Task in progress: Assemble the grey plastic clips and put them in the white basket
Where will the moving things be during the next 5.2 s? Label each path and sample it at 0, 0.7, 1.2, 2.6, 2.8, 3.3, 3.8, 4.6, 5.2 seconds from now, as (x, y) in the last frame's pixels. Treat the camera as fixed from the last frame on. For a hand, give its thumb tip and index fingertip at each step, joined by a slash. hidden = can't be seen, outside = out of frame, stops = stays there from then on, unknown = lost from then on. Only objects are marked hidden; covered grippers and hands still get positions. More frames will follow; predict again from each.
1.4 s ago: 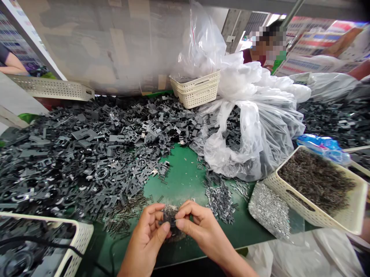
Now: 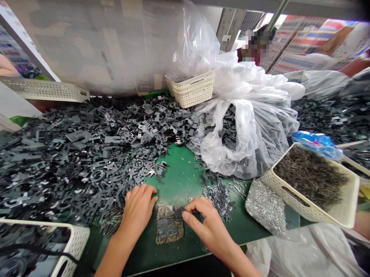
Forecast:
grey plastic base plate: (168, 226) (168, 226) (168, 226) hidden (167, 227) (164, 230) (166, 226) (158, 225) hidden
small grey plastic slider: (180, 212) (163, 206) (161, 210) (174, 218) (174, 225) hidden hidden hidden hidden
left hand: (153, 197)/(156, 196) (152, 211)/(154, 208) (153, 215)/(156, 211) (164, 222)/(168, 221) (162, 234)/(158, 207) (162, 236)/(164, 219) (159, 236)/(169, 226) (118, 229)/(109, 219) (140, 215)/(155, 201)
right hand: (184, 213)/(187, 220) (167, 205)/(169, 211) (164, 208)/(166, 216) (177, 221)/(183, 231) (176, 225)/(182, 235) (174, 226)/(178, 233) (178, 222)/(177, 221) (95, 179)/(96, 180) (147, 219)/(150, 233)

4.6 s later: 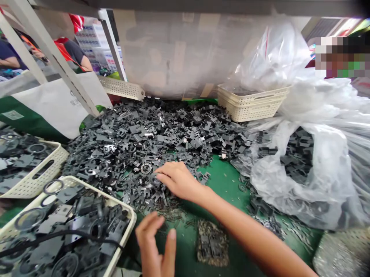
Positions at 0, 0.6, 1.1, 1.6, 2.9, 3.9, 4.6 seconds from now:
grey plastic base plate: (212, 246) hidden hidden hidden (216, 257) (217, 253) (218, 253)
grey plastic ring piece: hidden (201, 221) (200, 246) (200, 249) (205, 249) (208, 246) hidden
left hand: (168, 231)/(162, 218) (201, 229)/(209, 218) (207, 255)/(204, 237) (207, 253)/(205, 234) (208, 247)/(211, 239) (207, 247)/(207, 239) (209, 248)/(204, 233)
right hand: (156, 175)/(154, 176) (215, 239)/(207, 253) (217, 255)/(210, 243) (215, 252)/(210, 243) (218, 242)/(217, 245) (207, 198)/(207, 197) (190, 184)/(188, 183)

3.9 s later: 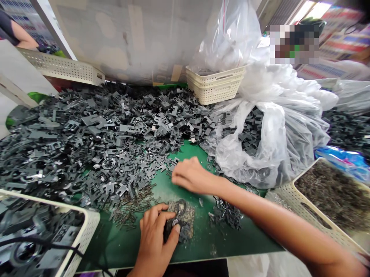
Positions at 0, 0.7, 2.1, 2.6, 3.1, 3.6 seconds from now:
grey square cover plate: hidden hidden hidden (196, 138) (163, 191) (175, 221)
right hand: (173, 181)/(174, 180) (157, 171)/(155, 171) (198, 117)/(206, 107) (200, 138)/(195, 134) (170, 214)/(158, 204) (189, 227)/(185, 221)

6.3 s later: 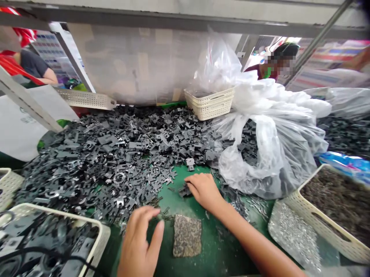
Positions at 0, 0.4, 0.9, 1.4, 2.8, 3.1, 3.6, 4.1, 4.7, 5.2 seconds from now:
dark grey clip housing: (186, 190) (199, 186) stops
grey plastic base plate: hidden hidden hidden (174, 187) (188, 241) stops
small grey plastic slider: hidden hidden hidden hidden hidden hidden (183, 201) (195, 222) (201, 221) (196, 207)
left hand: (157, 223)/(158, 213) (163, 161)/(162, 154) unknown
right hand: (188, 184)/(184, 183) (215, 214)/(208, 210) (224, 242)/(220, 236) (228, 225)/(221, 221) (211, 217)/(211, 221) (215, 216)/(211, 216) (209, 219)/(203, 219) (197, 225)/(197, 215) (205, 221)/(206, 226) (201, 211)/(201, 214)

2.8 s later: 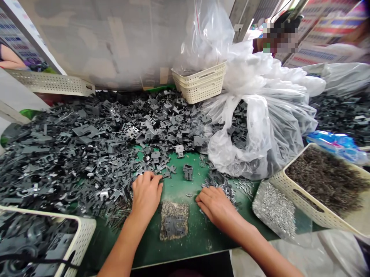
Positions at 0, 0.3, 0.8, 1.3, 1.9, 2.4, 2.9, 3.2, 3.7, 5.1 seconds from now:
small grey plastic slider: hidden hidden (169, 189) (180, 209) (187, 208) (183, 194) (176, 201) (174, 205) (177, 203) hidden
left hand: (159, 184)/(161, 180) (170, 179)/(172, 175) (169, 184)/(168, 177) (177, 204)/(176, 202) (161, 188)/(163, 191) (167, 197)/(167, 198) (165, 205)/(166, 208) (165, 208)/(166, 212) (168, 206)/(168, 200) (167, 230)/(176, 221)
right hand: (199, 202)/(199, 205) (202, 200)/(199, 200) (195, 204)/(190, 205) (183, 212)/(182, 202) (190, 207)/(192, 212) (187, 197)/(187, 200) (182, 201)/(184, 205) (182, 206)/(182, 209) (182, 202)/(184, 210) (187, 220)/(187, 227)

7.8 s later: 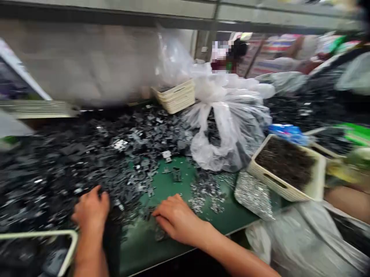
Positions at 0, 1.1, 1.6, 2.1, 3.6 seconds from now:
grey plastic base plate: hidden hidden (161, 220) hidden (163, 228)
grey plastic ring piece: hidden (144, 217) (156, 238) (150, 234) (154, 229)
left hand: (97, 195)/(89, 191) (141, 218)/(146, 212) (161, 241)/(158, 225) (156, 233)/(155, 217) (155, 226)/(157, 219)
right hand: (148, 222)/(145, 222) (146, 219)/(144, 215) (172, 231)/(165, 224) (161, 224)/(158, 222) (158, 212)/(164, 213)

